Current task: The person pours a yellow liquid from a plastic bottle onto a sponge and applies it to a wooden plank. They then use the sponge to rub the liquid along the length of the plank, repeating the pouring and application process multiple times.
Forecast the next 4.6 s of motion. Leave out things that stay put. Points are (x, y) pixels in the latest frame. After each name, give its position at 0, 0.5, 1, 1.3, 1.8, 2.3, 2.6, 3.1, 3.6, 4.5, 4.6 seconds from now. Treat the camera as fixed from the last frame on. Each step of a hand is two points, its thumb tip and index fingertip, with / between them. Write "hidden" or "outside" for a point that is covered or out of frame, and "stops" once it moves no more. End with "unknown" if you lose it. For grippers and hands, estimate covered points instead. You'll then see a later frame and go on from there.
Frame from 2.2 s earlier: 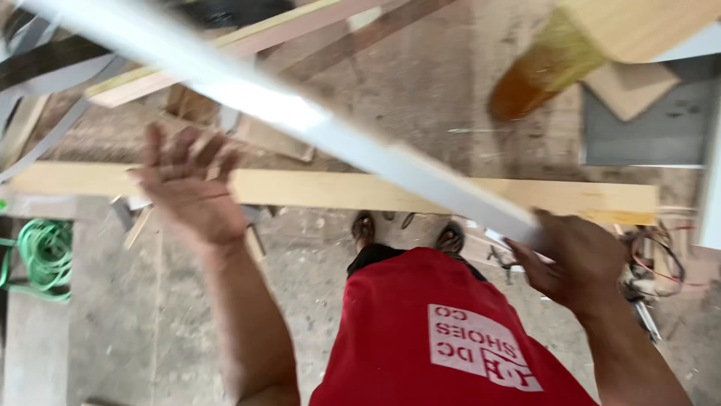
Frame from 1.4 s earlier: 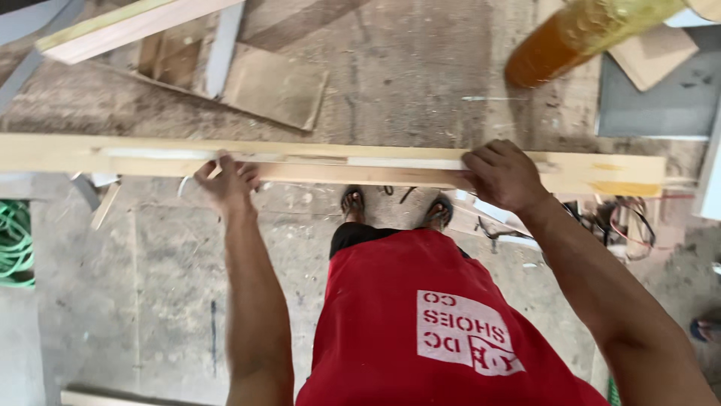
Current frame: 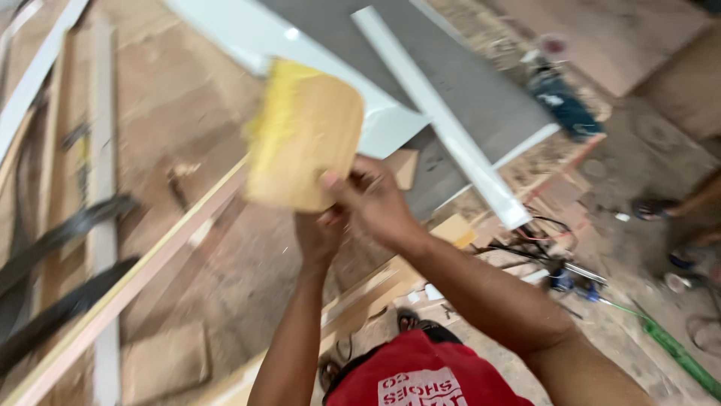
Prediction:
flat wood-grain glue spreader: (304, 138) (468, 269) (411, 401) outside outside outside outside outside outside outside outside
plastic bottle of yellow glue: (320, 204) (311, 199) (193, 344) outside outside outside outside outside outside outside outside
left hand: (361, 213)/(319, 178) (337, 211)/(284, 183) (232, 365)/(167, 312) outside/(189, 393) outside outside outside outside outside outside/(165, 405) outside/(177, 401)
right hand: (323, 176)/(321, 177) (460, 301)/(475, 258) outside/(420, 403) outside outside outside outside outside outside outside outside

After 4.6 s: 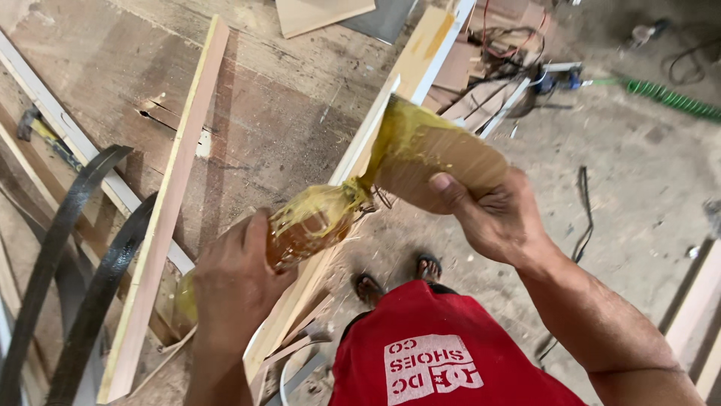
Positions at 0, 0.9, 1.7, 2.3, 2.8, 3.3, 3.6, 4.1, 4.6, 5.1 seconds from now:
flat wood-grain glue spreader: (434, 156) (424, 136) (528, 216) (440, 4) (437, 83) (388, 100) (381, 113) (378, 115) (384, 112) (390, 90)
plastic bottle of yellow glue: (279, 240) (282, 199) (251, 87) (244, 87) (251, 89) stops
left hand: (301, 274)/(261, 211) (307, 223)/(282, 173) (285, 101)/(228, 79) (280, 108)/(221, 98) (350, 229)/(316, 207) (346, 245)/(309, 228) (342, 247)/(310, 229) stops
right hand: (441, 180)/(436, 165) (427, 155)/(433, 134) (533, 225)/(539, 199) (447, 5)/outside (449, 84)/(443, 74) (412, 101)/(377, 98) (389, 118)/(373, 117) (387, 120)/(371, 120) (396, 115)/(377, 119) (395, 96)/(383, 96)

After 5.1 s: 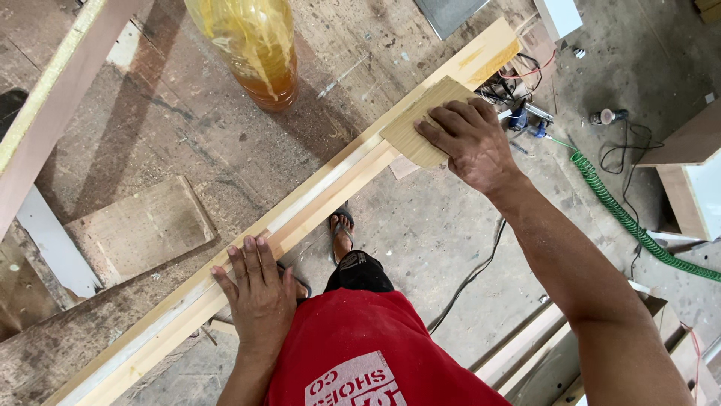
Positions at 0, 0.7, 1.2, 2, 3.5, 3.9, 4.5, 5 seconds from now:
flat wood-grain glue spreader: (430, 122) (429, 125) (366, 184) (366, 196) (252, 284) (244, 282) (256, 298) (173, 348)
left hand: (288, 268)/(260, 241) (288, 267)/(260, 241) (288, 268)/(262, 240) (291, 270)/(263, 240) (215, 333)/(176, 308) (202, 346)/(162, 322) (201, 347)/(158, 326) outside/(70, 401)
right hand: (432, 132)/(418, 124) (441, 138)/(420, 127) (386, 199)/(356, 188) (379, 203)/(356, 197) (270, 295)/(238, 289) (261, 290)/(227, 283) (276, 311)/(249, 301) (184, 357)/(159, 350)

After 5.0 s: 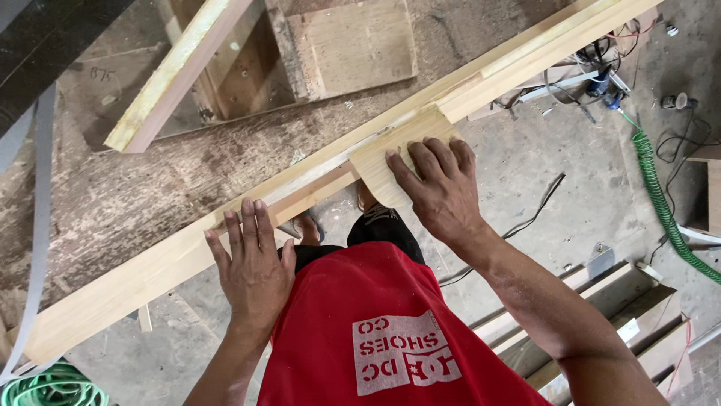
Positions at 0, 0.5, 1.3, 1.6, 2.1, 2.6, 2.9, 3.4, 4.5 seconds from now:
flat wood-grain glue spreader: (406, 156) (404, 153) (336, 189) (335, 191) (322, 218) (265, 231) (281, 235) (261, 250) (250, 250)
left hand: (289, 240)/(260, 205) (290, 237)/(263, 202) (237, 233)/(219, 215) (231, 229)/(218, 218) (230, 231)/(210, 223) (221, 230)/(212, 223) (220, 228)/(212, 224) (215, 227)/(207, 223) (218, 225)/(213, 224)
right hand: (416, 166)/(388, 156) (416, 163)/(393, 153) (354, 208)/(322, 193) (349, 205)/(320, 194) (337, 230)/(311, 218) (262, 239)/(249, 231) (283, 244)/(267, 233) (266, 261)/(247, 247) (248, 263)/(236, 249)

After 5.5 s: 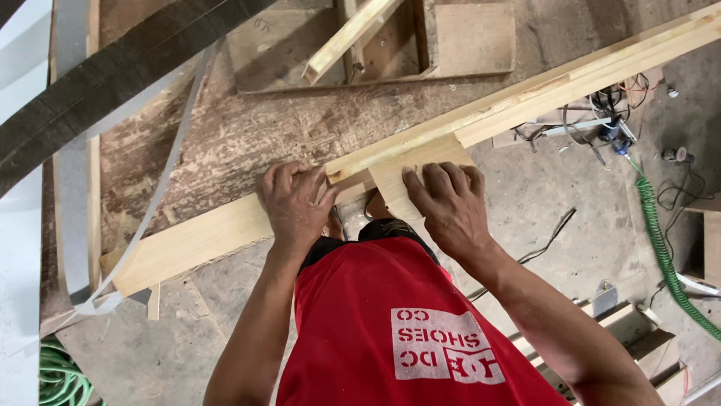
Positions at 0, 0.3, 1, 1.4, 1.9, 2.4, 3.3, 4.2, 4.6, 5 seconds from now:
flat wood-grain glue spreader: (421, 178) (416, 168) (440, 175) (498, 137) (498, 134) (541, 122) (565, 113) (611, 82) (677, 75) (671, 59)
left hand: (333, 186)/(322, 171) (333, 183)/(322, 174) (334, 182)/(323, 174) (372, 170)/(361, 146) (376, 169)/(371, 159) (378, 169)/(374, 158) (387, 158)/(377, 151) (385, 162)/(375, 159) (383, 168)/(369, 142) (524, 116)/(519, 85)
right hand: (431, 186)/(407, 174) (425, 178)/(402, 166) (451, 192)/(428, 173) (507, 147)/(485, 139) (513, 146)/(485, 137) (556, 134)/(530, 124) (568, 120)/(557, 109) (612, 96)/(600, 81) (671, 83)/(679, 67) (687, 77)/(657, 61)

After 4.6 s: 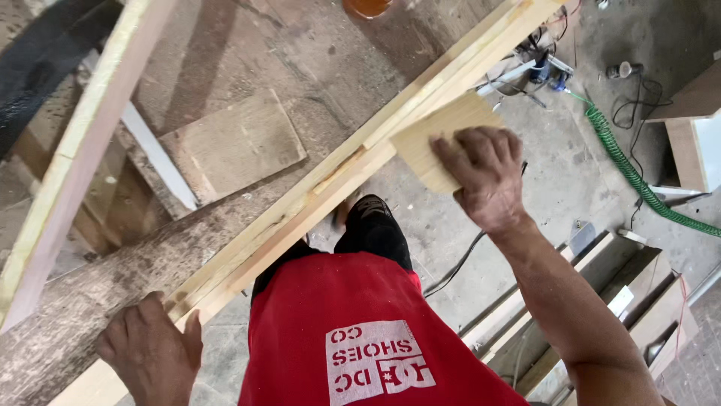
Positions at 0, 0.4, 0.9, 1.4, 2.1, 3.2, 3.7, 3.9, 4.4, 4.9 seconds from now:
flat wood-grain glue spreader: (446, 141) (453, 105) (462, 100) (505, 66) (512, 70) (547, 31) (527, 52) (522, 51) (494, 83) (454, 108)
left hand: (194, 310)/(159, 300) (328, 203)/(304, 179) (329, 191)/(319, 188) (332, 183)/(321, 185) (328, 187)/(322, 187) (323, 195)/(316, 187) (323, 192)/(318, 184) (328, 189)/(320, 183) (330, 191)/(319, 186) (329, 185)/(323, 184)
right hand: (446, 147)/(440, 135) (475, 122)/(440, 111) (476, 117)/(444, 108) (508, 73)/(492, 66) (527, 81)/(504, 71) (551, 54)/(532, 36) (538, 61)/(521, 50) (542, 66)/(511, 50) (511, 99)/(483, 87) (470, 128)/(442, 115)

